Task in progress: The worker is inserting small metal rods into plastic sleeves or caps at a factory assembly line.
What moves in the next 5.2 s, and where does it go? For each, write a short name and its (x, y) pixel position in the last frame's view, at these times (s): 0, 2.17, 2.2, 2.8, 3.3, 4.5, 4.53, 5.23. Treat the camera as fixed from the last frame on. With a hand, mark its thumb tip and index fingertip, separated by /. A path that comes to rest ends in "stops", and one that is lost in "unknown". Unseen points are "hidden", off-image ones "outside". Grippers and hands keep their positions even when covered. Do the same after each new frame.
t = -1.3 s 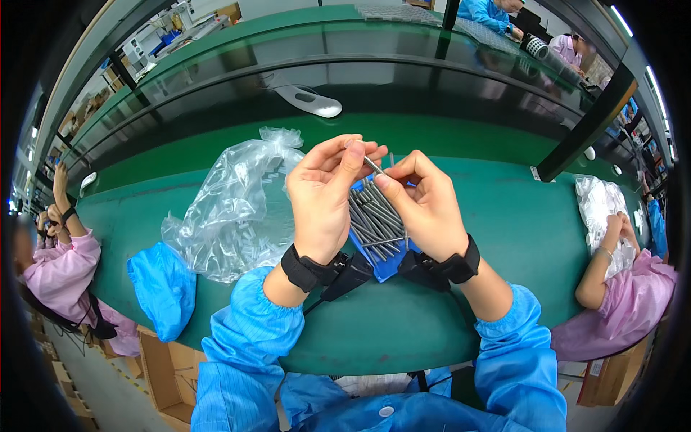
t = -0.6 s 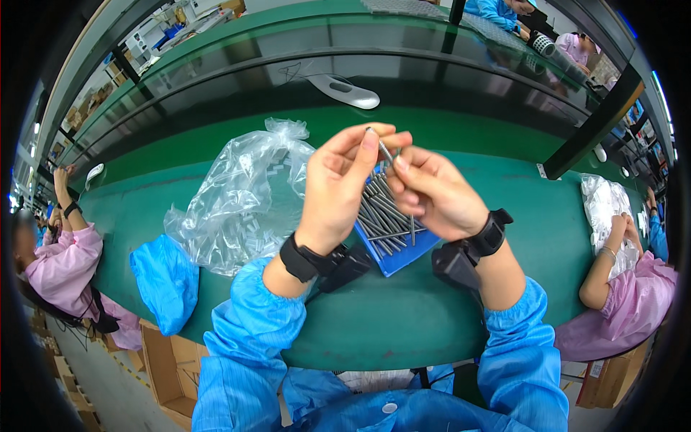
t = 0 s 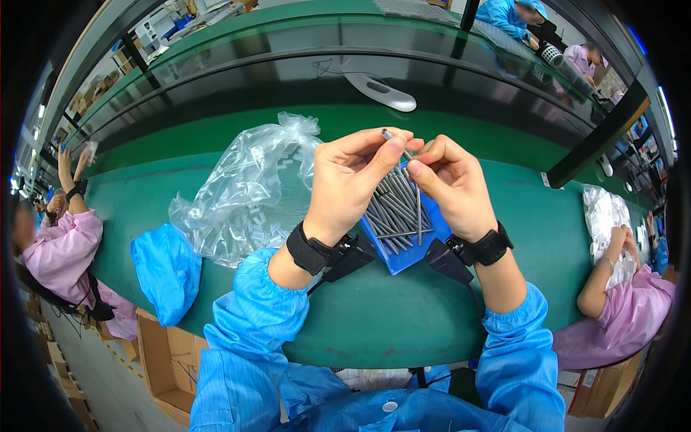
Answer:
long metal spring: (406, 154) (457, 142) (457, 142) (457, 142) (457, 142) (457, 142) (457, 142) hidden
small clear plastic cap: (387, 134) (527, 134) (527, 134) (527, 134) (527, 134) (527, 134) (527, 134) hidden
left hand: (399, 144)/(407, 134) outside/(110, 289) (197, 430)/(72, 244) unknown
right hand: (410, 164)/(418, 168) (471, 199)/(467, 162) (475, 203)/(471, 166) (430, 205)/(430, 193) (417, 220)/(421, 213) (442, 167)/(434, 155) (442, 166)/(434, 155) (431, 171)/(429, 162)

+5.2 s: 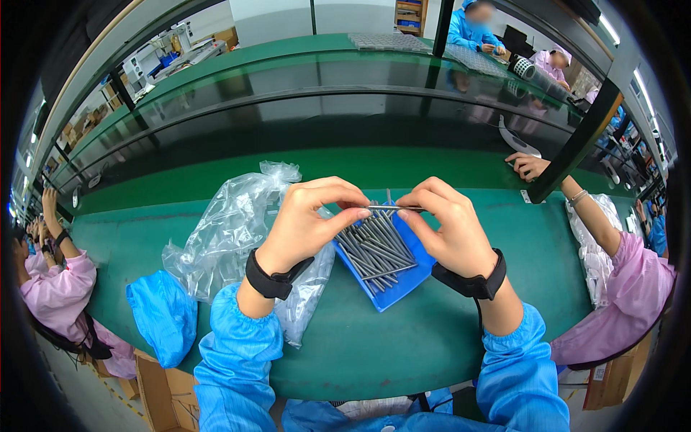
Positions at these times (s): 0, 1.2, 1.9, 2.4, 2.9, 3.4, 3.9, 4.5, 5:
long metal spring: (395, 207) (382, 212) (379, 214) (395, 210) (384, 219) (372, 217) (365, 222) (369, 220) (375, 208)
small clear plastic cap: (366, 207) (358, 185) (363, 189) (383, 176) (396, 177) hidden hidden hidden hidden
small clear plastic cap: hidden hidden hidden hidden hidden (292, 212) (322, 217) (334, 213) (342, 179)
left hand: (362, 213)/(363, 199) (363, 191)/(355, 174) (363, 194)/(363, 179) (256, 219)/(255, 214) (252, 227)/(251, 219) (293, 220)/(287, 210) (320, 227)/(318, 217) (324, 223)/(330, 212) (339, 185)/(333, 167)
right hand: (407, 212)/(405, 203) (379, 217)/(386, 212) (391, 210)/(383, 214) (396, 207)/(387, 193) (394, 213)/(381, 201) (387, 220)/(387, 210) (383, 229)/(382, 222) (387, 228)/(387, 220) (386, 226)/(392, 218)

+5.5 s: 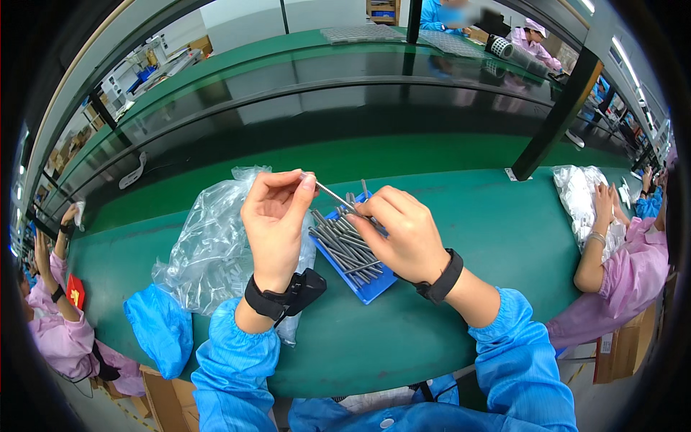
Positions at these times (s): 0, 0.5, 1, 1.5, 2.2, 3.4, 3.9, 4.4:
long metal spring: (347, 204) (339, 212) (342, 207) (338, 218) (345, 209) (459, 162) stops
small clear plastic cap: (308, 177) (306, 179) (303, 184) (310, 183) (308, 188) (446, 150) stops
left hand: (310, 183)/(301, 175) (312, 185)/(305, 175) (317, 189)/(304, 174) (318, 190)/(309, 173) (316, 190)/(306, 175) (283, 232)/(283, 227) (289, 233)/(284, 226) (272, 230)/(271, 223)
right hand: (357, 218)/(366, 215) (353, 220)/(349, 226) (354, 218)/(362, 208) (348, 224)/(344, 225) (348, 220)/(356, 213) (368, 191)/(363, 190) (345, 243)/(346, 233) (347, 250)/(353, 243)

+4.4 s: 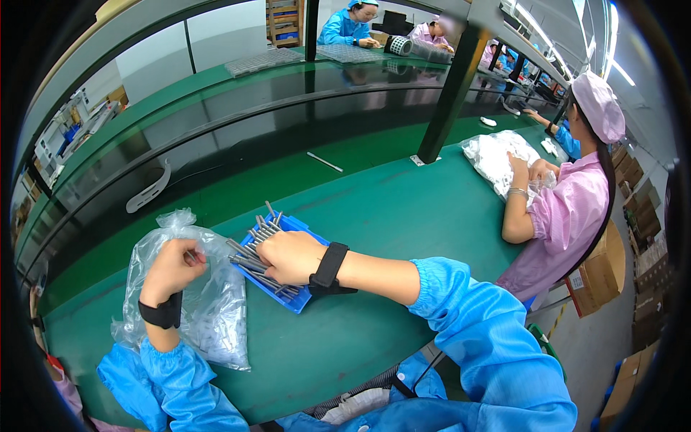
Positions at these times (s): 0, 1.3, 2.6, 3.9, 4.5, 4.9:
long metal spring: hidden (247, 215) (246, 230) (233, 240) (237, 236) (236, 242)
small clear plastic cap: hidden (220, 222) (220, 211) (210, 205) stops
left hand: (201, 269)/(199, 263) (216, 231)/(213, 218) (228, 220)/(214, 206) (213, 217)/(205, 192) (212, 217)/(202, 200) (207, 218)/(205, 192)
right hand: (271, 270)/(274, 262) (256, 221)/(252, 210) (242, 237)/(251, 229) (235, 252)/(234, 248) (238, 247)/(246, 239) (240, 245)/(234, 249)

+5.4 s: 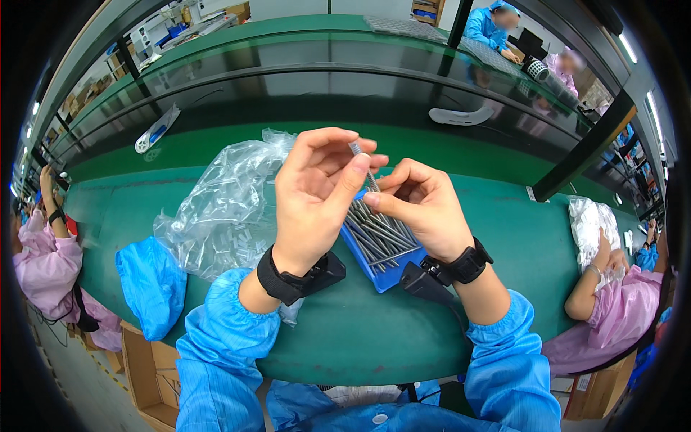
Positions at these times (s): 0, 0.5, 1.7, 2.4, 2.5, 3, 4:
long metal spring: (375, 188) (374, 195) (387, 174) (371, 187) (371, 189) (371, 195) (380, 176)
small clear plastic cap: (356, 149) (356, 149) (401, 129) hidden hidden hidden hidden
small clear plastic cap: hidden hidden hidden (309, 190) (312, 189) (320, 190) (337, 146)
left hand: (361, 159)/(352, 132) (358, 159)/(352, 140) (306, 215)/(306, 203) (306, 197)/(312, 148) (311, 196)/(317, 145) (324, 196)/(332, 142) (335, 139)/(328, 130)
right hand: (370, 197)/(374, 193) (378, 194)/(361, 195) (394, 167)/(386, 147) (388, 199)/(393, 191) (387, 201)/(392, 193) (388, 206)/(390, 197) (388, 193)/(401, 189)

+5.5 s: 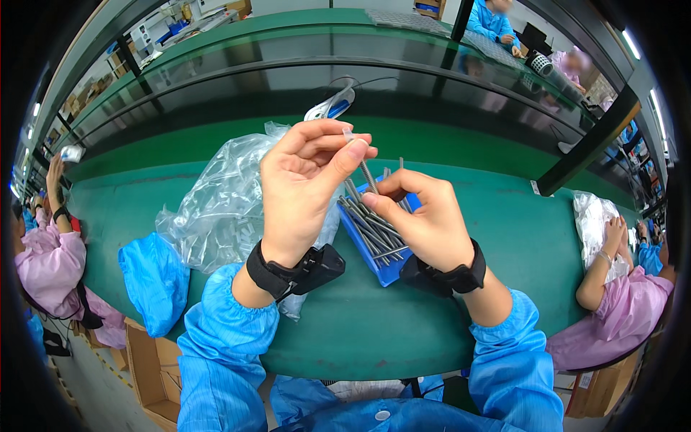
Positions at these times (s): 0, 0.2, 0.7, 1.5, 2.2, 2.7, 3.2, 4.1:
long metal spring: (373, 186) (370, 191) (366, 198) (371, 199) (371, 203) (390, 165) (397, 147) (397, 147)
small clear plastic cap: (350, 136) (358, 135) (355, 155) (355, 152) (362, 156) (365, 126) (386, 126) (386, 126)
left hand: (357, 148)/(348, 122) (356, 146)/(368, 130) (351, 151)/(379, 159) (359, 155)/(391, 154) (361, 159)/(396, 166) (335, 133)/(356, 122) (290, 197)/(286, 192) (296, 191)/(299, 177)
right hand: (366, 199)/(376, 198) (362, 210)/(364, 214) (361, 213)/(363, 207) (365, 215)/(364, 213) (369, 216)/(351, 216) (392, 172)/(376, 183) (414, 106)/(421, 105) (386, 222)/(392, 218)

